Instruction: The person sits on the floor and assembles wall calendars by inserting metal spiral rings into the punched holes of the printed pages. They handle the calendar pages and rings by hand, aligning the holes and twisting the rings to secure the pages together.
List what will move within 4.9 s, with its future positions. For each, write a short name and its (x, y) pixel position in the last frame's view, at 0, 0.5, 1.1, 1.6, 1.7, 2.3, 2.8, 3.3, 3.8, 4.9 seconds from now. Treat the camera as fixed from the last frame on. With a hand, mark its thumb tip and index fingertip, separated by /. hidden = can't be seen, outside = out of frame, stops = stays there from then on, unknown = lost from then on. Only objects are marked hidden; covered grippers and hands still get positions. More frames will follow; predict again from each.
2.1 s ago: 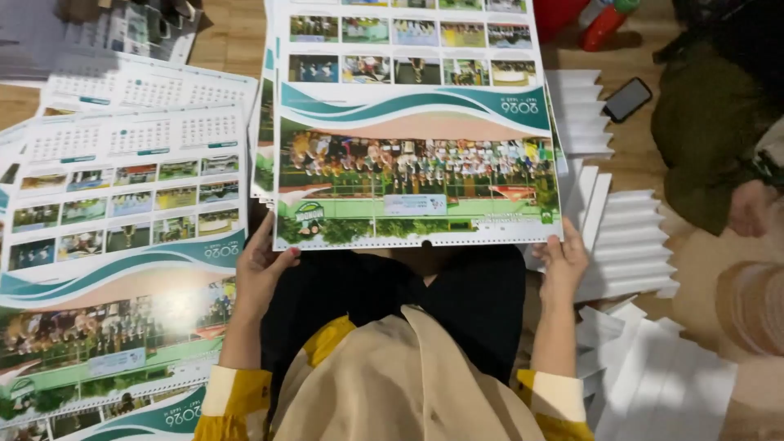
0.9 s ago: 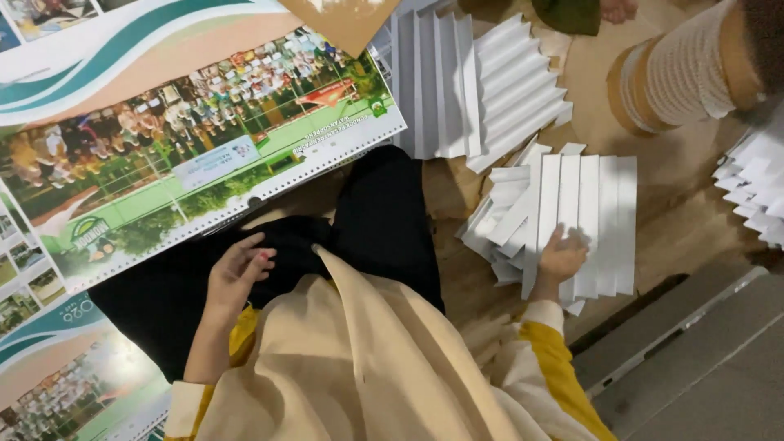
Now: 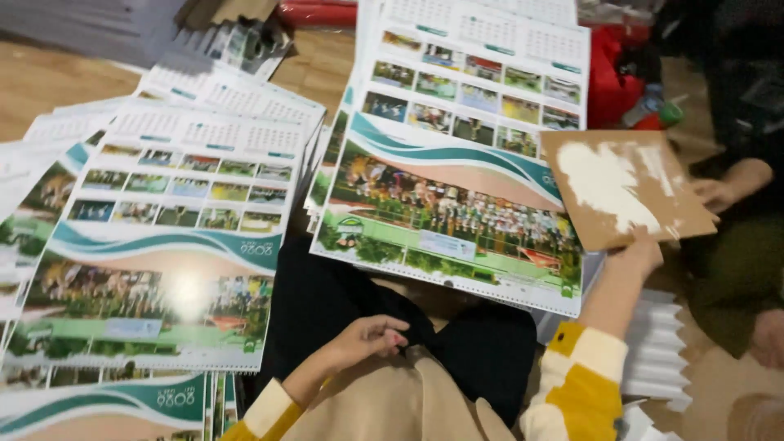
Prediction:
brown cardboard piece with white patch: (627, 186) (276, 131) (0, 398) (0, 393) (10, 392) hidden hidden hidden (145, 359) (145, 359)
white metal spiral binding strip: hidden hidden hidden hidden hidden hidden hidden (580, 342) (506, 306) (511, 311)
left hand: (397, 335)/(408, 328) (237, 212)/(222, 199) (57, 406)/(64, 403) (71, 363)/(26, 419) (111, 347)/(54, 381) (460, 257)/(483, 212) (452, 375)/(478, 353) (520, 351)/(523, 319) (489, 313)/(492, 296) (483, 308)/(484, 302)
right hand: (633, 222)/(643, 227) (448, 252)/(438, 242) (493, 256)/(489, 251) (516, 261)/(516, 257) (524, 261)/(524, 255) (671, 376)/(674, 373) outside (596, 339)/(578, 335) (547, 300)/(534, 283) (547, 332)/(546, 334)

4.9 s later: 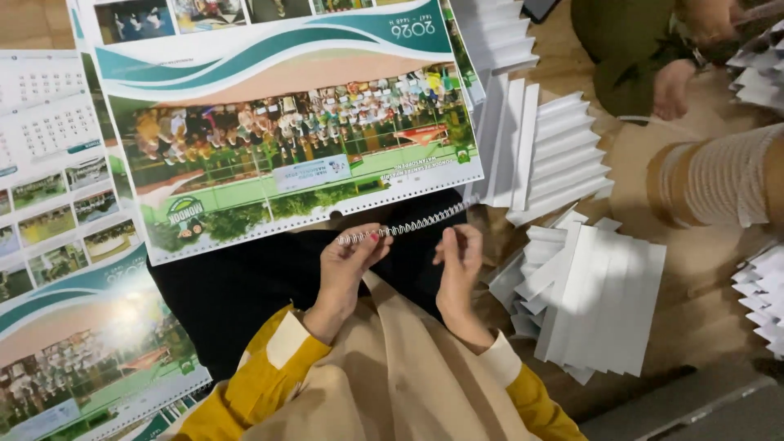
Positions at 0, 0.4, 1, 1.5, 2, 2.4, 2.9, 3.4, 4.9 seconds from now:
2026 wall calendar with green photo cover: (282, 74) (282, 74) (280, 77) (289, 85) (289, 86) (289, 87) (289, 89) stops
white metal spiral binding strip: (408, 225) (419, 222) (397, 207) (406, 202) stops
left hand: (376, 239)/(379, 228) (386, 236)/(382, 219) (373, 216)/(373, 217) (370, 210)/(369, 217) (377, 212)/(374, 216) (375, 210)/(374, 215) (376, 212)/(372, 214) (371, 206)/(365, 215) (383, 201)/(367, 219)
right hand: (449, 230)/(452, 230) (448, 210)/(439, 201) (437, 193)/(435, 196) (436, 189)/(436, 199) (441, 192)/(442, 203) (438, 191)/(438, 200) (435, 191)/(434, 200) (432, 190)/(437, 196) (439, 188)/(441, 191)

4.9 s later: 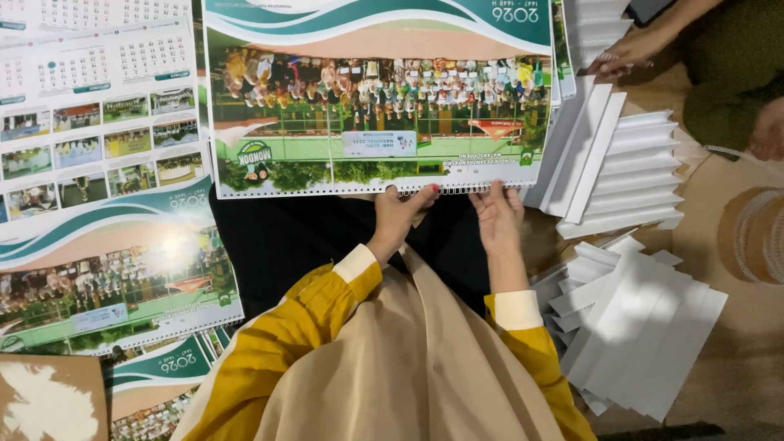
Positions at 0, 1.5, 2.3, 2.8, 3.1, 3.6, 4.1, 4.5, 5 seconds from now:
2026 wall calendar with green photo cover: (380, 51) (396, 61) (396, 61) (401, 51) (397, 50) (396, 52) (404, 47) (398, 47) (398, 46)
white metal spiral binding strip: (466, 189) (508, 180) hidden hidden hidden hidden hidden hidden hidden
white metal spiral binding strip: hidden hidden (337, 220) (366, 197) (358, 195) stops
left hand: (442, 181)/(421, 196) (440, 216)/(444, 208) (320, 225)/(324, 212) (326, 203)/(326, 196) (317, 198)/(319, 196) (317, 191)/(320, 195) (321, 188)/(327, 194) (321, 188)/(321, 193) (317, 195)/(316, 199)
right hand: (500, 180)/(501, 184) (652, 336)/(654, 334) (397, 215)/(394, 213) (411, 191)/(410, 189) (407, 190)/(409, 188) (400, 187)/(404, 193) (403, 184)/(406, 187) (402, 186)/(408, 184) (406, 184)/(411, 190)

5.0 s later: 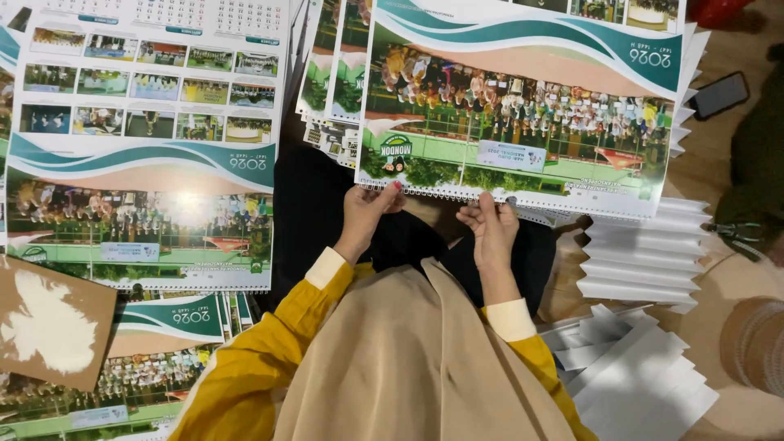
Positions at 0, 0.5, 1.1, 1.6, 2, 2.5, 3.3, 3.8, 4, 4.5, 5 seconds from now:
2026 wall calendar with green photo cover: (524, 61) (525, 60) (526, 54) (521, 59) (549, 63) (551, 73) (555, 75) (554, 73) (554, 76) (554, 76) (559, 67)
white metal spiral binding strip: hidden hidden (584, 211) (575, 216) (613, 215) (613, 214) (621, 212) (621, 212) (622, 211) (622, 211) (635, 216)
white metal spiral binding strip: (434, 192) (433, 193) (430, 195) (421, 196) (456, 209) (454, 211) (468, 213) (468, 213) (468, 213) (469, 213) (488, 204)
left hand: (400, 186)/(394, 189) (393, 180)/(386, 183) (377, 182)/(376, 180) (355, 178)/(359, 178) (391, 195)/(389, 197) (387, 201)/(389, 203) (392, 203)/(395, 203) (396, 203)/(396, 202) (402, 204)/(398, 204) (399, 207)/(395, 208) (429, 168)/(421, 195)
right hand: (483, 196)/(485, 204) (486, 197)/(487, 200) (487, 199)/(484, 199) (477, 202)/(480, 206) (456, 204)/(454, 210) (436, 206)/(438, 215) (428, 208)/(443, 220) (424, 204)/(431, 218) (431, 203)/(434, 216) (442, 204)/(447, 221) (505, 185)/(474, 204)

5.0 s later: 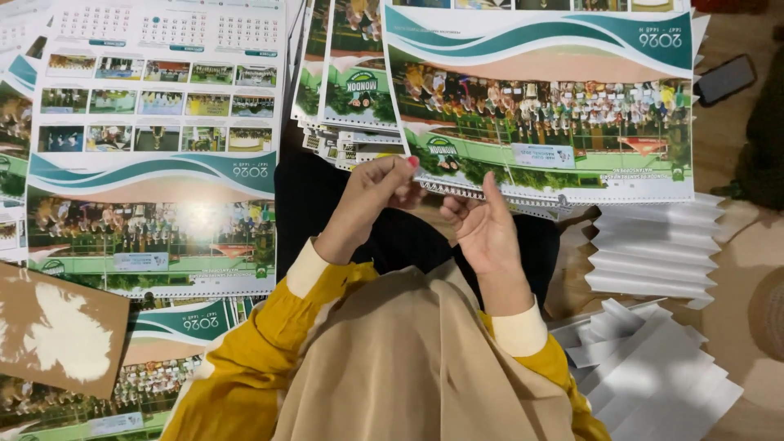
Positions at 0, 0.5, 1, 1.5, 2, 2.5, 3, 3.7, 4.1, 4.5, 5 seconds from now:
2026 wall calendar with green photo cover: (539, 55) (537, 57) (534, 58) (536, 60) (536, 63) (533, 65) (532, 63) (534, 67) (534, 72) (537, 67) (533, 66)
white metal spiral binding strip: (478, 195) (460, 208) (463, 211) (460, 209) (456, 210) (455, 208) (453, 206) (466, 210) (463, 210) stops
left hand: (415, 161)/(410, 189) (392, 203)/(393, 210) (408, 202)/(402, 209) (410, 203)/(402, 196) (412, 205)/(400, 198) (410, 203)/(398, 199) (396, 203)/(390, 192) (401, 210)/(396, 200) (407, 206)/(404, 205) (413, 208)/(408, 204) (458, 202)/(456, 211)
right hand: (495, 175)/(465, 196) (458, 205)/(445, 232) (458, 197)/(467, 216) (470, 198)/(475, 216) (473, 204)/(472, 207) (454, 203)/(453, 208) (434, 201)/(431, 211) (418, 207)/(418, 216) (482, 196)/(479, 211) (516, 198)/(514, 210) (502, 199)/(512, 209)

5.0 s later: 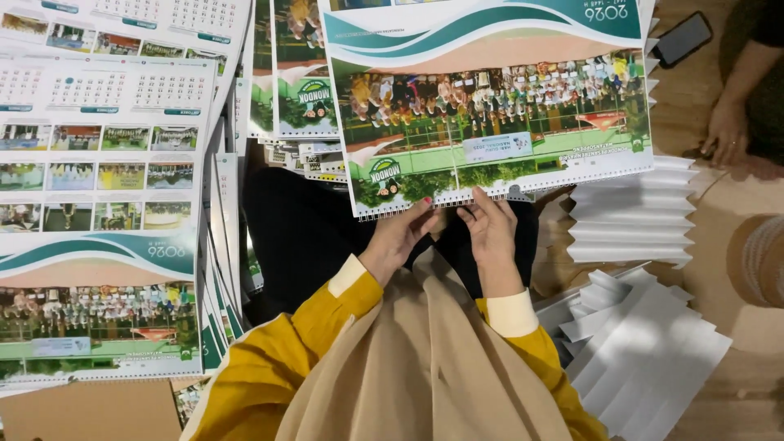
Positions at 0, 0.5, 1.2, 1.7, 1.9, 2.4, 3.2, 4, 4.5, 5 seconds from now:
2026 wall calendar with green photo cover: (485, 55) (483, 44) (483, 35) (485, 40) (485, 37) (487, 42) (486, 41) (466, 45) (415, 49) (212, 76)
white metal spiral binding strip: (587, 179) (585, 180) (581, 180) (583, 182) (583, 182) (583, 180) (582, 182) (561, 202) (460, 229) (253, 271)
white metal spiral binding strip: (431, 207) (434, 206) (437, 206) (437, 203) (436, 204) (431, 206) (431, 204) (403, 216) (305, 210) (28, 230)
left hand: (429, 200)/(430, 209) (420, 200)/(415, 204) (397, 212)/(397, 216) (396, 205)/(402, 214) (395, 201)/(401, 211) (397, 204)/(392, 209) (388, 201)/(378, 207) (423, 206)/(419, 213) (380, 202)/(374, 216) (126, 234)/(106, 222)
right hand: (473, 191)/(484, 200) (470, 192)/(473, 204) (488, 194)/(479, 205) (490, 191)/(481, 202) (484, 191)/(478, 202) (477, 192)/(475, 200) (474, 191)/(479, 203) (436, 213)/(435, 215) (532, 209)/(537, 198) (403, 226)/(391, 211)

